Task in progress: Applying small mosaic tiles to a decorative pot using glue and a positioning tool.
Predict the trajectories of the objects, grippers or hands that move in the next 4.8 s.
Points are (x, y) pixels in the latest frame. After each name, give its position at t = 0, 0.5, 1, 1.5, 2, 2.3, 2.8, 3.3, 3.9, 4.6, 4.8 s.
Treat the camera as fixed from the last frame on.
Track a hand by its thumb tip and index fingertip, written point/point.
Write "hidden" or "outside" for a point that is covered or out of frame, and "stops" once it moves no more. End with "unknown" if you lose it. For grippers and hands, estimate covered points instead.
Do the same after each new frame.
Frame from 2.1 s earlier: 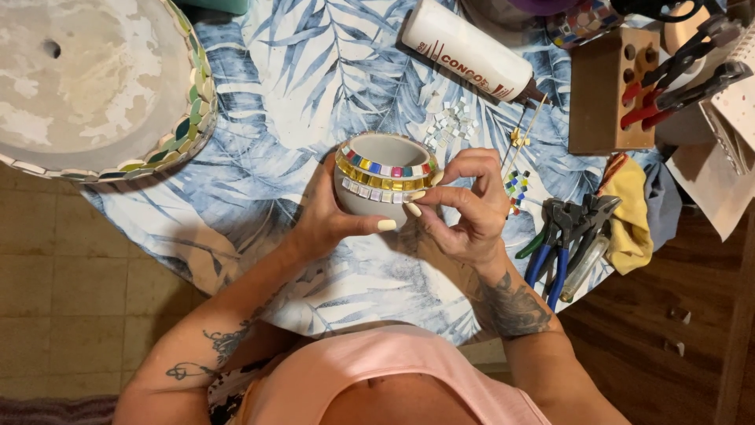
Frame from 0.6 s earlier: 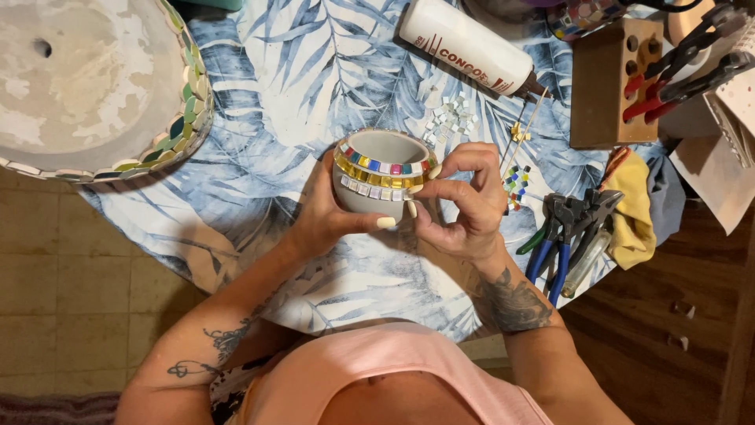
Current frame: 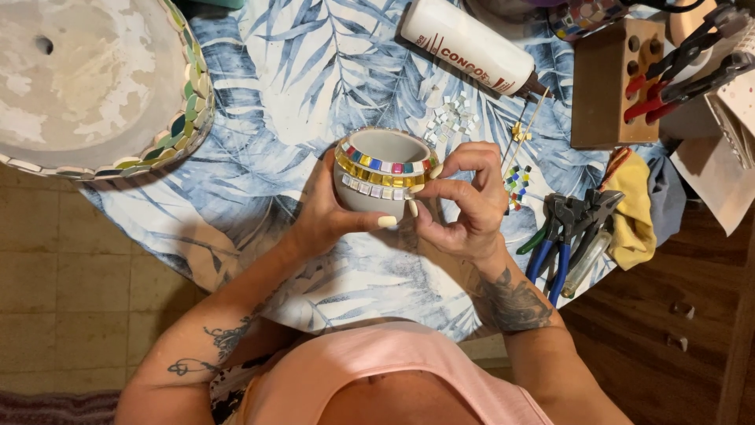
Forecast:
right hand: (413, 202)/(421, 192) (412, 201)/(419, 191) (399, 209)/(425, 196) (400, 204)/(435, 199) (401, 205)/(435, 198) (409, 208)/(434, 197) (417, 205)/(429, 195) (417, 202)/(429, 194) (424, 216)/(426, 209) (423, 213)/(420, 206) (424, 214)/(427, 204)

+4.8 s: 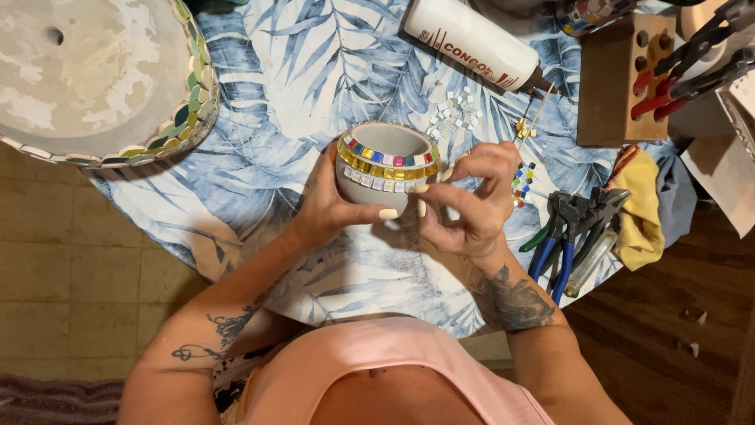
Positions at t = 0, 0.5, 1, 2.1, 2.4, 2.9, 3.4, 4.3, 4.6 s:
small gray mosaic pot: (387, 165) (388, 165) (388, 165) (404, 173) stops
small square mirror tile: hidden hidden hidden hidden (454, 129) (471, 125) (421, 186) stops
left hand: (397, 220)/(370, 140) (400, 220)/(373, 137) (399, 219)/(374, 137) (402, 219)/(390, 138) (400, 221)/(387, 143) stops
right hand: (421, 204)/(424, 195) (413, 195)/(424, 185) (413, 193)/(425, 185) (466, 146)/(468, 133) (460, 138)/(460, 131) (471, 129)/(481, 124) (419, 188)/(434, 183) (424, 190)/(435, 188) (426, 191)/(440, 189)

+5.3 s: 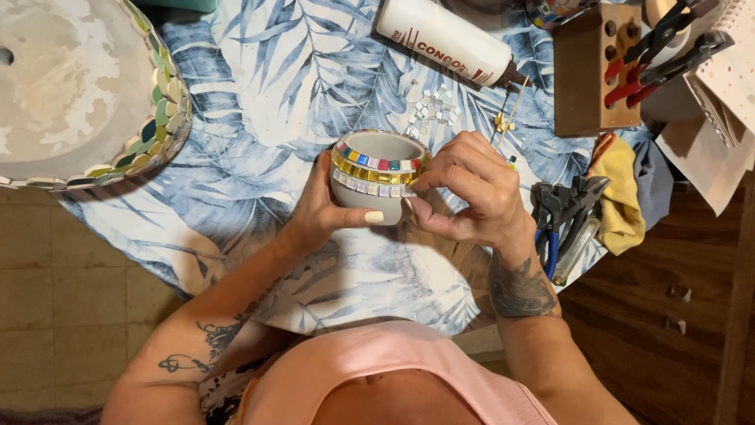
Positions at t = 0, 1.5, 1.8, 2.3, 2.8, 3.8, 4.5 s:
small gray mosaic pot: (379, 176) (379, 175) (380, 175) (379, 175) (380, 175) (384, 197) (385, 208)
long wooden skewer: (501, 132) (501, 132) (501, 132) (501, 132) (501, 132) (480, 205) (591, 343)
small square mirror tile: (406, 190) (404, 190) (405, 190) (405, 190) (408, 190) (416, 207) (418, 220)
left hand: (387, 220)/(364, 151) (391, 222)/(364, 152) (387, 223)/(361, 154) (393, 222)/(364, 149) (397, 224)/(365, 149) (398, 243)/(355, 166) (395, 254)/(351, 183)
right hand: (405, 193)/(416, 191) (418, 199)/(418, 197) (420, 199)/(420, 199) (420, 198)/(420, 201) (450, 203)/(451, 200) (452, 214)/(472, 226) (498, 252)/(476, 236)

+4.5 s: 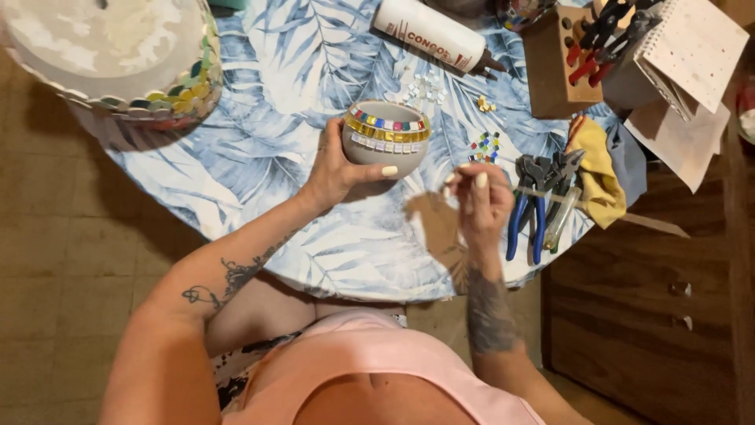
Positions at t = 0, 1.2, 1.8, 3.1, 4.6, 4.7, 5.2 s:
long wooden skewer: (560, 202) (542, 226) (538, 225) (561, 221) (514, 237) stops
left hand: (395, 173)/(357, 123) (398, 171)/(370, 119) (398, 171)/(370, 118) (399, 170)/(372, 113) (393, 168)/(355, 119) stops
right hand: (485, 173)/(465, 165) (429, 161)/(431, 161) (427, 161)/(428, 161) (454, 243)/(447, 248) (419, 166)/(419, 164) stops

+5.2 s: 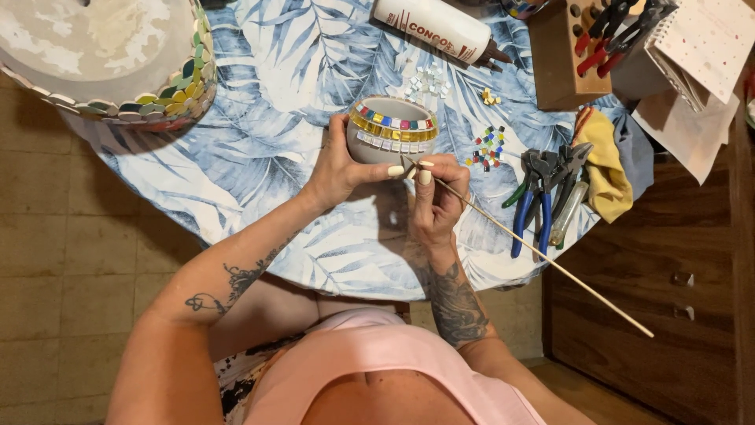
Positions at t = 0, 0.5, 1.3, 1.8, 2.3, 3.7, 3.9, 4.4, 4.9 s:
long wooden skewer: (528, 246) (557, 245) (542, 241) (542, 243) (541, 241) (539, 244) (548, 243) stops
left hand: (398, 170)/(357, 118) (402, 175)/(375, 116) (397, 176)/(375, 117) (402, 178)/(378, 119) (405, 179)/(379, 120) (404, 180)/(377, 121) (403, 179)/(379, 120) (406, 178)/(384, 115) (405, 179)/(385, 117)
right hand: (426, 171)/(427, 169) (458, 180)/(457, 180) (447, 179)/(445, 175) (444, 176)/(443, 172) (443, 174)/(443, 170) (450, 176)/(448, 174) (459, 176)/(456, 175) (456, 173)/(455, 169) (462, 172)/(458, 169)

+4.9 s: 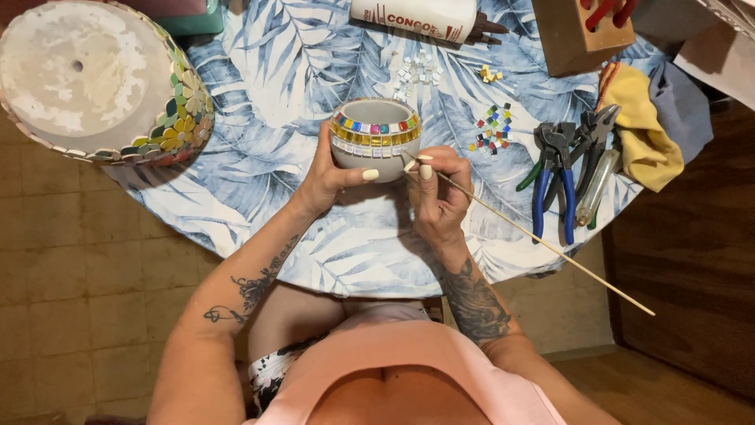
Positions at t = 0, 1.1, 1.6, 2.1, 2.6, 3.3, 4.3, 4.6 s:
small gray mosaic pot: (375, 139) (374, 140) (374, 140) (374, 139) (294, 100) (278, 113) (342, 137) (342, 136)
long wooden skewer: (528, 233) (525, 237) (532, 233) (531, 233) (551, 148) (382, 149) (511, 215) (506, 223)
small square mirror tile: (396, 150) (397, 151) (397, 150) (396, 151) (327, 93) (313, 106) (369, 148) (369, 146)
left hand: (379, 180)/(355, 120) (377, 179)/(353, 120) (377, 179)/(354, 122) (378, 179)/(353, 120) (328, 141)/(266, 104) (310, 145)/(248, 109) (355, 179)/(319, 127) (359, 177)/(321, 123)
right hand: (428, 166)/(426, 163) (425, 163)/(423, 160) (427, 165)/(425, 162) (426, 166)/(424, 163) (421, 161)/(414, 173) (370, 189)/(387, 204) (379, 171)/(378, 164) (375, 168)/(374, 163)

